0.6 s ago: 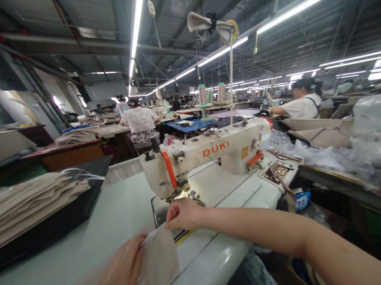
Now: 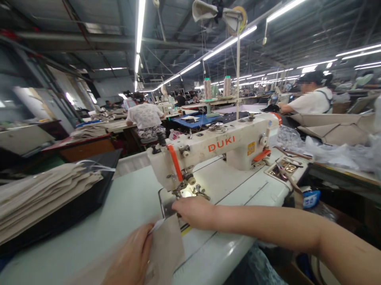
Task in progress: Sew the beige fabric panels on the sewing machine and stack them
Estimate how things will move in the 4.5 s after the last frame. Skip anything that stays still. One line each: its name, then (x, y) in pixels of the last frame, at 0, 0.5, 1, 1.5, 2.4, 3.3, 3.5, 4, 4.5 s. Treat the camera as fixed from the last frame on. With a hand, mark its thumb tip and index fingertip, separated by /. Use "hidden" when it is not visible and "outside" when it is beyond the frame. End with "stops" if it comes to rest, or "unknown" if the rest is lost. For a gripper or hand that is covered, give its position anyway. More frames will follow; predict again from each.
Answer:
beige fabric panel with zipper: (134, 261) outside outside outside (114, 269) (116, 262) (116, 262) (114, 264) (108, 278)
white label strip: (156, 226) (160, 221) (166, 227) (164, 226) hidden (159, 223) (159, 223) (155, 226) (155, 227)
left hand: (149, 237)/(156, 233) (146, 228)/(155, 228) (157, 236)/(168, 236) (161, 230)/(167, 233) unknown

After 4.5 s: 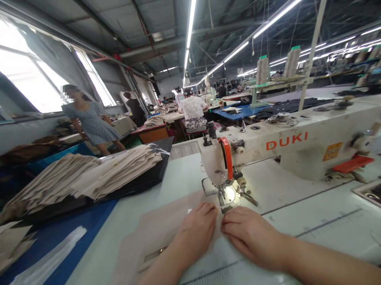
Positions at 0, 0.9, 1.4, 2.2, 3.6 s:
beige fabric panel with zipper: (167, 239) (165, 237) (168, 236) (175, 226) (168, 229)
left hand: (211, 217)/(221, 215) (213, 221)/(221, 211) (218, 225)/(220, 207) (223, 215)/(225, 201) (216, 218)/(218, 202)
right hand: (227, 234)/(223, 240) (223, 214)/(222, 214) (225, 210)/(226, 211) (229, 203)/(230, 205) (229, 205)/(231, 210)

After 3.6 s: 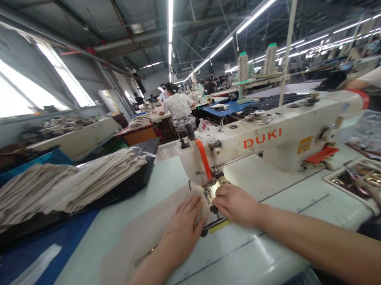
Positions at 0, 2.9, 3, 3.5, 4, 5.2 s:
beige fabric panel with zipper: (155, 234) (98, 177) stops
beige fabric panel with zipper: hidden hidden hidden hidden outside (144, 266)
right hand: (215, 203)/(218, 208) (214, 218)/(212, 222) (214, 217)/(212, 222) (212, 214)/(213, 222) (213, 212)/(213, 220) (210, 224)/(218, 231)

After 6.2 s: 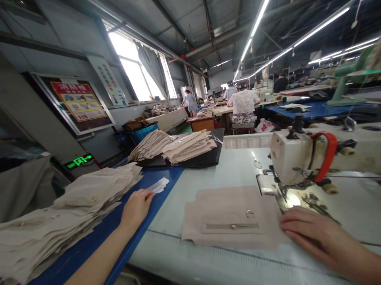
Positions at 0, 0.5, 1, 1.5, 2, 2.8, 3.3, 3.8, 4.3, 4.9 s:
beige fabric panel with zipper: (232, 218) (232, 218) (232, 218) (232, 218) (232, 218) (232, 216) (226, 213) (225, 210) (223, 207) (225, 206)
white label strip: (156, 187) (157, 187) (156, 186) (204, 196) (296, 215) (269, 201) (265, 202) (255, 201) (251, 202) (252, 201)
right hand: (289, 233)/(281, 234) (288, 233)/(280, 234) (287, 230)/(281, 236) (289, 229)/(282, 233) (291, 209)/(279, 209) (290, 201)/(281, 204) (290, 238)/(290, 243) stops

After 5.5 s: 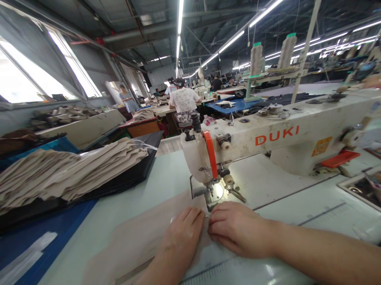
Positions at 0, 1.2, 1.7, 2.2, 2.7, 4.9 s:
beige fabric panel with zipper: (146, 247) (154, 228) (156, 229) (157, 226) (158, 226) (103, 165)
left hand: (194, 220)/(205, 219) (206, 205)/(211, 197) (208, 209)/(213, 199) (208, 205)/(212, 197) (208, 206)/(212, 197) (51, 196)/(43, 185)
right hand: (213, 236)/(214, 238) (214, 202)/(214, 201) (217, 202)/(219, 206) (216, 200)/(219, 204) (217, 203)/(218, 205) (218, 233)/(213, 239)

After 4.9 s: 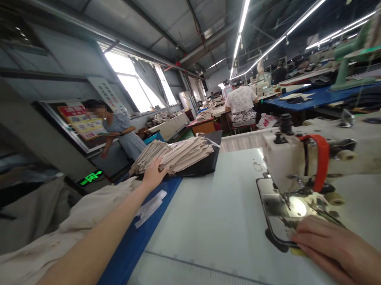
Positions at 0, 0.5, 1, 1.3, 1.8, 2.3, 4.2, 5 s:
beige fabric panel with zipper: (86, 218) (64, 238) (66, 230) (11, 235) (214, 260) (228, 253) (230, 237) (230, 237)
white label strip: hidden hidden hidden hidden hidden hidden (184, 208) (295, 223)
left hand: (164, 167)/(161, 159) (108, 222)/(100, 227) (74, 214)/(66, 218) (9, 190)/(20, 183) (279, 255)/(284, 236) (258, 257)/(255, 222) (180, 220)/(186, 218) (299, 242)/(301, 232)
right hand: (300, 250)/(292, 253) (300, 240)/(289, 236) (299, 240)/(290, 235) (298, 241)/(290, 238) (298, 233)/(292, 240) (293, 249)/(284, 247) (296, 257)/(282, 250) unknown

